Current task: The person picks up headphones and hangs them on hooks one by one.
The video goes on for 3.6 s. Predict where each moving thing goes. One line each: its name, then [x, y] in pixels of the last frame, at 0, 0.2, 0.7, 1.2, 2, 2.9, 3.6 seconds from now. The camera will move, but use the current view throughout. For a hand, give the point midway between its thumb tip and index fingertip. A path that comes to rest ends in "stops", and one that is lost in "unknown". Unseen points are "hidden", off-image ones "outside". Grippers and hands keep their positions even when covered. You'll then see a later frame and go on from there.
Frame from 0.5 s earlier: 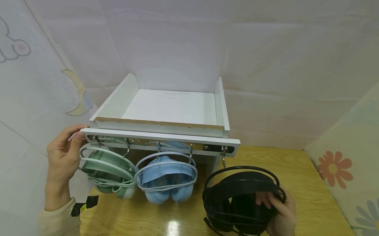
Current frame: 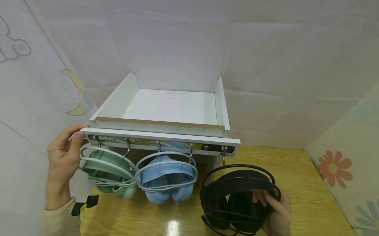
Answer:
black headphones: [238, 199] [236, 199] [233, 197] [232, 194] [232, 188] [229, 188] [229, 189]
right hand: [270, 194] [267, 193] [265, 192] [259, 186] [258, 181] [255, 181] [250, 183]

